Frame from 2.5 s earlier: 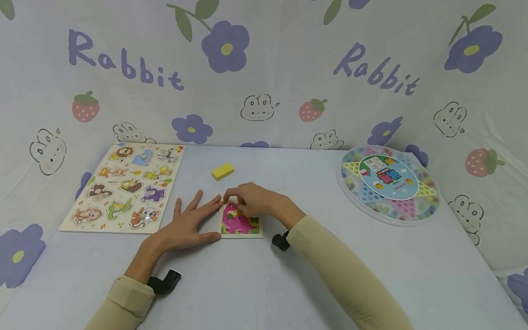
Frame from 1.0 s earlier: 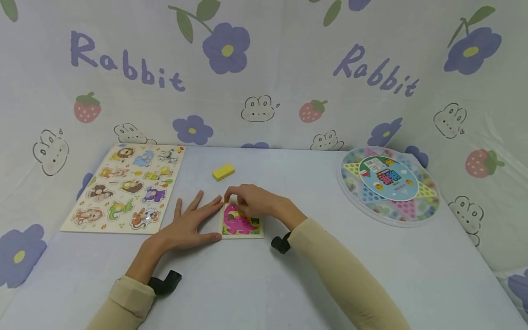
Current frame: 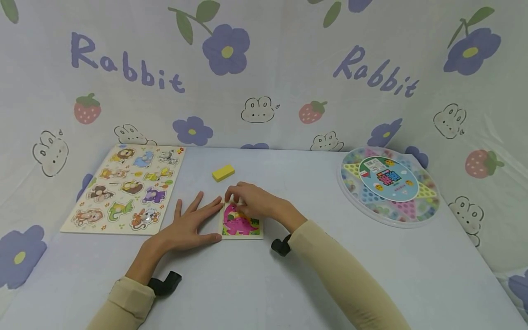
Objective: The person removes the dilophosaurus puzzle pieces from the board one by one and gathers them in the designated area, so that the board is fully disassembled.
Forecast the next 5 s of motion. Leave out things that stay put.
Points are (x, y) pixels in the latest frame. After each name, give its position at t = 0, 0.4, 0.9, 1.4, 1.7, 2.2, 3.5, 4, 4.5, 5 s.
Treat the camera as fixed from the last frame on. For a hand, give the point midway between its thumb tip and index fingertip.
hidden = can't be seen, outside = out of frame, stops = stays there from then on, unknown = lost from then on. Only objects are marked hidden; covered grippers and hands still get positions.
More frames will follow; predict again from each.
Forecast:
jigsaw piece with pink dinosaur head: (230, 208) (230, 208) (230, 208) (230, 208) (230, 208) (230, 207) (267, 205) (273, 208) stops
right hand: (238, 202) (238, 202) (237, 205) (237, 203) (239, 199) (239, 199) (273, 197) (278, 199) stops

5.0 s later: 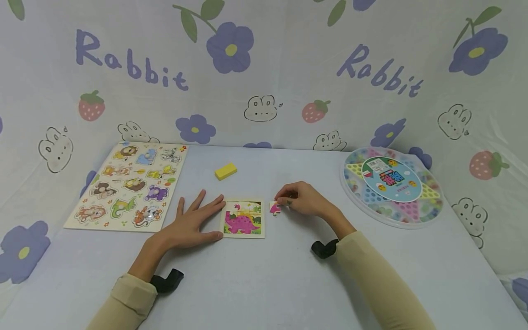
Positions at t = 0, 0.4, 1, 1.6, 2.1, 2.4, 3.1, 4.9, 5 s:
right hand: (281, 198) (279, 197) (260, 201) (246, 205) (246, 206) (246, 207) (246, 206) (254, 196) (255, 196)

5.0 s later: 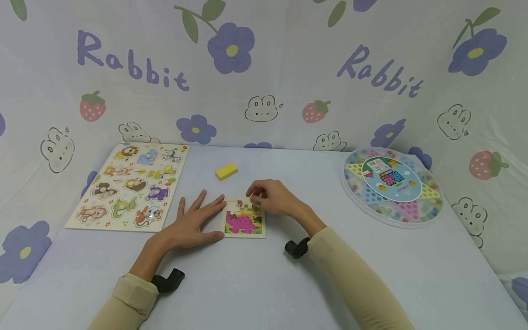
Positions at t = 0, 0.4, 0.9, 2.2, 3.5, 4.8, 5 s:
cream jigsaw piece with small pink patch: (244, 203) (255, 200) (273, 201) (290, 207) (289, 208) hidden hidden
right hand: (255, 196) (265, 194) (283, 195) (297, 200) (293, 198) (259, 208) (258, 209)

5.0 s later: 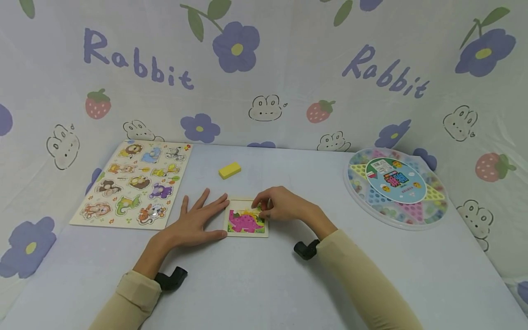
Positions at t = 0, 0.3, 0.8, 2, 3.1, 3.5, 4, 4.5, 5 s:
jigsaw piece with green foliage: (259, 207) (259, 207) (260, 206) (259, 205) (268, 205) (287, 206) (306, 209) stops
right hand: (261, 208) (261, 208) (261, 209) (265, 198) (276, 196) (292, 198) (311, 201) stops

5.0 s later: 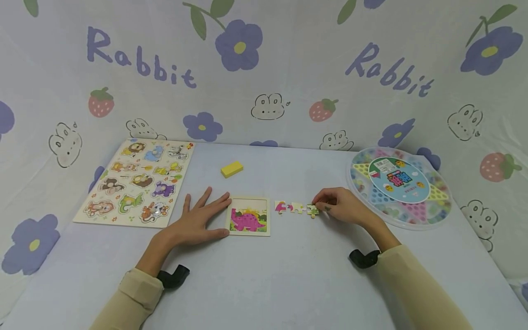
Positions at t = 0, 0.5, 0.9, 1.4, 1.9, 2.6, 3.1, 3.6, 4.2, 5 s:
right hand: (315, 202) (314, 202) (315, 202) (306, 197) (279, 199) (253, 207) (251, 208) stops

